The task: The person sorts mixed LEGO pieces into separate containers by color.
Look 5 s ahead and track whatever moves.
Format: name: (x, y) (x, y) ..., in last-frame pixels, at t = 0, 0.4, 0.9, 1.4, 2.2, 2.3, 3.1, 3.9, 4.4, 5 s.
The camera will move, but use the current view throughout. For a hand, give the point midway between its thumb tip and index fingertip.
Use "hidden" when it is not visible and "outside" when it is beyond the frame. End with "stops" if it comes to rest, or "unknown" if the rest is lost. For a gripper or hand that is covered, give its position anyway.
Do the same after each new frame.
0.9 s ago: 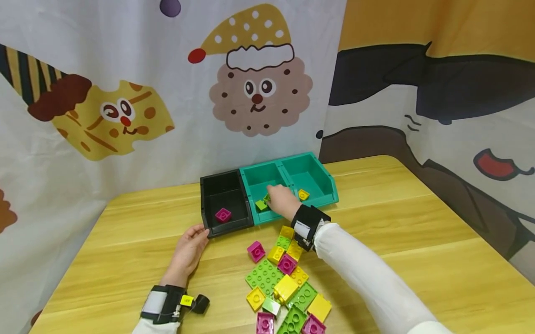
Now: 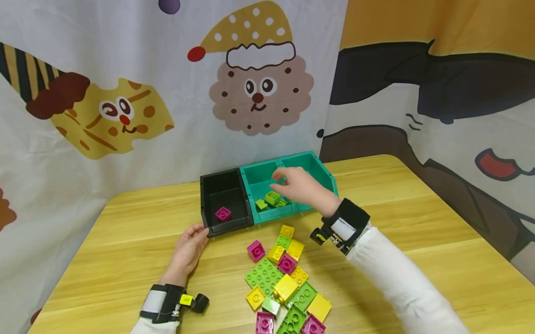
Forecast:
curved yellow brick: (295, 250) (295, 250) (295, 250) (295, 250) (297, 253) (297, 253) (303, 230) (307, 178) (306, 185) (307, 186)
right hand: (272, 184) (280, 208) (294, 239) (299, 248) (301, 255) (301, 255) (309, 227) (314, 186) (313, 189) (312, 181)

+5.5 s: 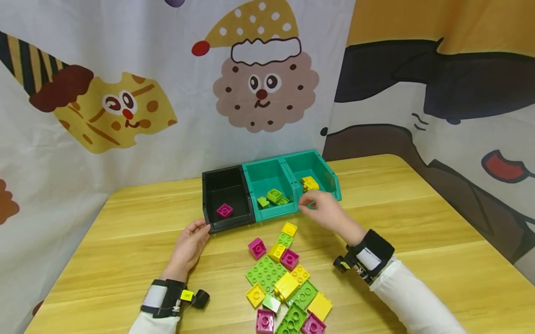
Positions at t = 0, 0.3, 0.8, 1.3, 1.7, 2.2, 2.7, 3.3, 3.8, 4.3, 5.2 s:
flat yellow square piece: (289, 229) (289, 229) (289, 231) (292, 231) (295, 232) (294, 229) (297, 223) (311, 197) (310, 189) (306, 190) (306, 195)
right hand: (302, 208) (295, 227) (291, 239) (293, 236) (295, 236) (296, 232) (300, 227) (313, 199) (313, 183) (308, 192) (305, 187)

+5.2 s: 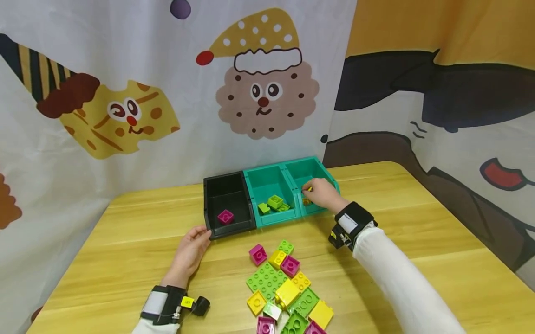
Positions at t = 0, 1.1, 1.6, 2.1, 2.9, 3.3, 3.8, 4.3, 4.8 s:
magenta square brick: (290, 266) (290, 266) (289, 267) (289, 266) (293, 252) (280, 230) (239, 203) (232, 209) (236, 212)
right hand: (306, 192) (287, 255) (290, 263) (289, 268) (292, 259) (276, 234) (238, 204) (231, 210) (239, 216)

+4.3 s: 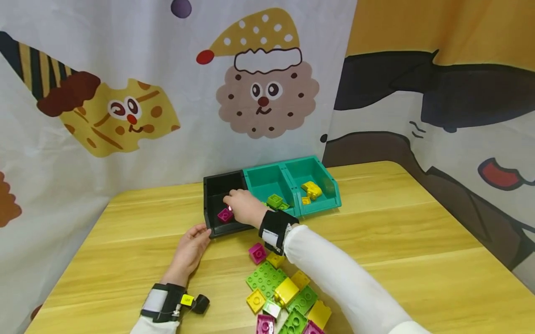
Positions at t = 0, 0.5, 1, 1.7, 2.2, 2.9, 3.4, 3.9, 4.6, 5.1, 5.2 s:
magenta square brick: (257, 253) (257, 253) (257, 253) (257, 253) (252, 251) (254, 254) (246, 239) (227, 205) (226, 212) stops
right hand: (231, 209) (239, 214) (234, 208) (242, 234) (246, 258) (256, 261) (245, 246) (226, 208) (228, 209) (226, 221) (227, 222)

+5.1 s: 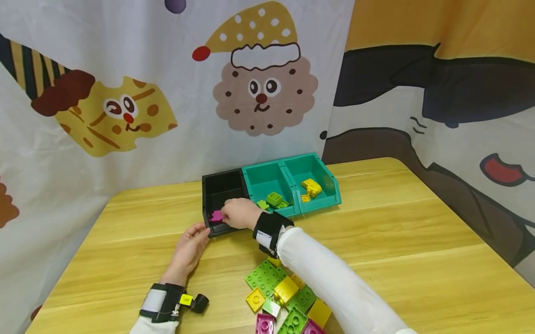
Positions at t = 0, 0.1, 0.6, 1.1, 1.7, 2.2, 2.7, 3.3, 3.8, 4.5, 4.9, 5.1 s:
lime green square brick: (283, 244) (283, 244) (283, 244) (283, 244) (283, 244) (283, 244) (283, 245) (285, 244) (285, 240) (267, 184) (263, 187) (264, 190)
right hand: (225, 220) (225, 221) (226, 208) (253, 203) (279, 229) (284, 245) (281, 254) (284, 249) (283, 241) (267, 182) (263, 186) (264, 189)

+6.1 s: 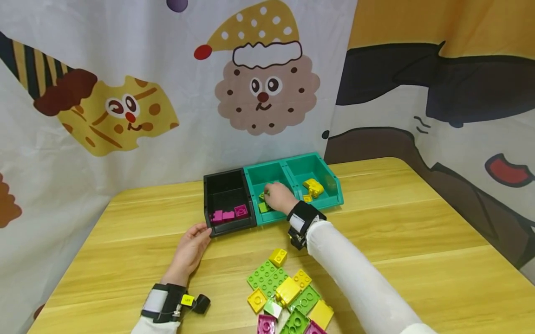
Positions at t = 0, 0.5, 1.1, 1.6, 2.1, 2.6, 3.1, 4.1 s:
yellow square brick: (278, 257) (278, 257) (278, 257) (278, 257) (278, 255) (278, 256) (278, 255) (309, 171)
right hand: (266, 194) (263, 185) (277, 224) (276, 243) (277, 259) (278, 262) (278, 260) (312, 169)

